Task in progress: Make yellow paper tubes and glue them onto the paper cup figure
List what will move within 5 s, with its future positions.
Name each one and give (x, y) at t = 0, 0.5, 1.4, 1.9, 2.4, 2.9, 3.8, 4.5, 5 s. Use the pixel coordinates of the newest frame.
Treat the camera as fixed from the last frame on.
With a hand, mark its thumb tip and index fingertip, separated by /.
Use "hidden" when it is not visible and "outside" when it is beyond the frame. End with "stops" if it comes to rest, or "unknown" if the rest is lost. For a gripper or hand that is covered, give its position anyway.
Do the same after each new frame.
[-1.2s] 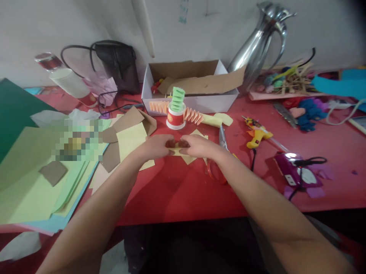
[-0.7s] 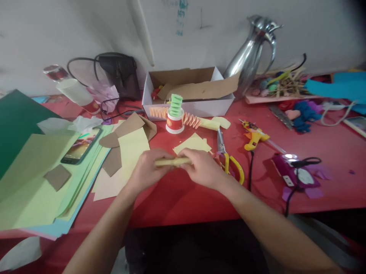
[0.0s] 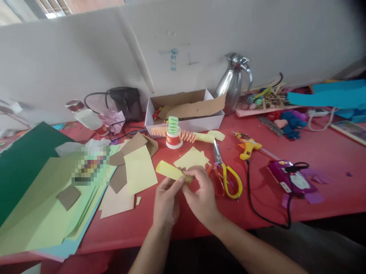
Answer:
yellow paper tube: (173, 172) (168, 170) (162, 174) (166, 177) (163, 180) (165, 177) (167, 175) (173, 169) (164, 166)
left hand: (181, 178)/(180, 171) (169, 171)/(170, 171) (164, 174)/(163, 177) (170, 181)/(165, 182) (172, 186)/(167, 178) (177, 189)/(170, 177) (171, 179)/(174, 173) (175, 172)/(178, 165) (164, 169)/(162, 170)
right hand: (184, 180)/(183, 176) (181, 183)/(182, 171) (172, 196)/(165, 182) (173, 186)/(166, 180) (178, 186)/(179, 173) (169, 187)/(169, 182) (176, 177)/(174, 173) (183, 170)/(180, 168) (242, 148)/(251, 143)

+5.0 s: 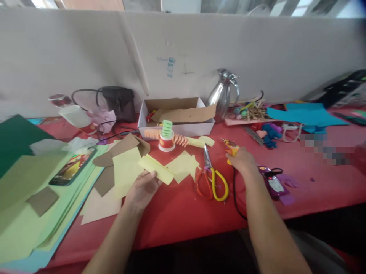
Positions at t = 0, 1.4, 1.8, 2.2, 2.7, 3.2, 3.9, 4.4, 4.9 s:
yellow hot glue gun: (232, 151) (190, 176) (190, 176) (190, 176) (191, 177) (191, 175) (218, 157) (220, 161) (220, 161)
left hand: (156, 172)/(154, 173) (159, 178)/(161, 173) (158, 179)/(159, 174) (158, 180)/(159, 174) (157, 180)/(159, 174) (156, 180)/(157, 176) (150, 174)/(153, 170) (152, 175)/(155, 166) (157, 177)/(156, 165)
right hand: (229, 154)/(237, 150) (189, 185)/(197, 200) (189, 186)/(194, 195) (189, 186)/(190, 191) (189, 186)/(186, 184) (188, 184)/(184, 181) (217, 156)/(220, 168) (160, 185)/(166, 172) (163, 180)/(166, 172)

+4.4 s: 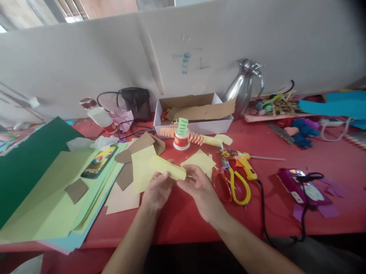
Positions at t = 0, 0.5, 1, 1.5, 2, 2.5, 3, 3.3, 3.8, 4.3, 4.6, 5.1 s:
yellow paper tube: (169, 168) (173, 171) (178, 170) (179, 170) (180, 172) (178, 168) (180, 166) (179, 168) (178, 168) (180, 168) stops
left hand: (169, 172)/(171, 163) (174, 175)/(173, 163) (173, 169)/(173, 167) (172, 167)/(171, 171) (172, 166)/(173, 168) (165, 166)/(169, 165) (168, 169)/(172, 169) (169, 170)/(172, 175) (168, 165)/(169, 171) (174, 170)/(174, 173) stops
right hand: (177, 182)/(183, 170) (180, 178)/(183, 170) (185, 169)/(186, 168) (188, 164)/(187, 167) (189, 164)/(188, 168) (188, 169)/(190, 172) (191, 169)/(192, 171) (191, 168)/(192, 172) (192, 168)/(191, 168) (194, 164)/(193, 172) (193, 165)/(194, 172) (194, 163)/(193, 169)

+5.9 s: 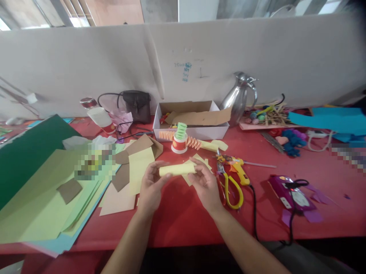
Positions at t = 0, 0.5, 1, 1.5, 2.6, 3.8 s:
yellow hot glue gun: (237, 166) (237, 166) (235, 165) (249, 155) (199, 173) (223, 161)
right hand: (189, 173)/(191, 174) (216, 167)/(219, 165) (234, 171)/(236, 171) (237, 167)/(242, 161) (196, 183)/(199, 176) (219, 165)/(220, 166)

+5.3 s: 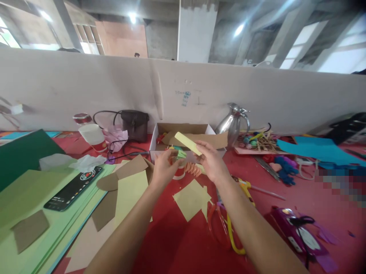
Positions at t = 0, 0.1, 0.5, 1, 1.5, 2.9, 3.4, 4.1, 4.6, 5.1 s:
yellow paper tube: (189, 143) (189, 144) (183, 150) (179, 154) (178, 155) (179, 150) (179, 149) (178, 150) (179, 154) (178, 153)
left hand: (181, 159)/(179, 154) (180, 160)/(179, 156) (179, 162)/(178, 156) (179, 161)/(175, 160) (178, 162)/(170, 151) (176, 168)/(156, 146) (174, 171)/(151, 149) (171, 167)/(162, 153) (181, 166)/(174, 156) (181, 166)/(171, 156)
right hand: (197, 145)/(196, 142) (195, 146)/(193, 142) (189, 155)/(188, 144) (188, 157)/(181, 150) (188, 158)/(179, 153) (190, 156)/(179, 145) (196, 153)/(190, 136) (186, 152)/(180, 145) (184, 155)/(177, 150) (183, 154)/(176, 152)

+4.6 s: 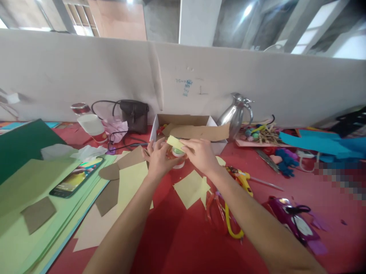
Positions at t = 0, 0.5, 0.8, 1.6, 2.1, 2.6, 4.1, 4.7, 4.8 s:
yellow paper tube: (178, 145) (178, 145) (177, 144) (177, 141) (180, 139) (183, 136) (178, 142) stops
left hand: (181, 157)/(173, 147) (181, 157)/(171, 147) (180, 157)/(172, 149) (178, 157)/(168, 145) (178, 156)/(160, 133) (179, 155)/(165, 130) (175, 155)/(176, 150) (176, 157)/(171, 149) (176, 157)/(171, 149)
right hand: (183, 146)/(177, 141) (182, 145)/(175, 143) (182, 144)/(174, 143) (184, 143)/(173, 138) (185, 143)/(174, 133) (188, 139)/(176, 129) (184, 148)/(177, 143) (181, 149)/(176, 143) (181, 150)/(178, 144)

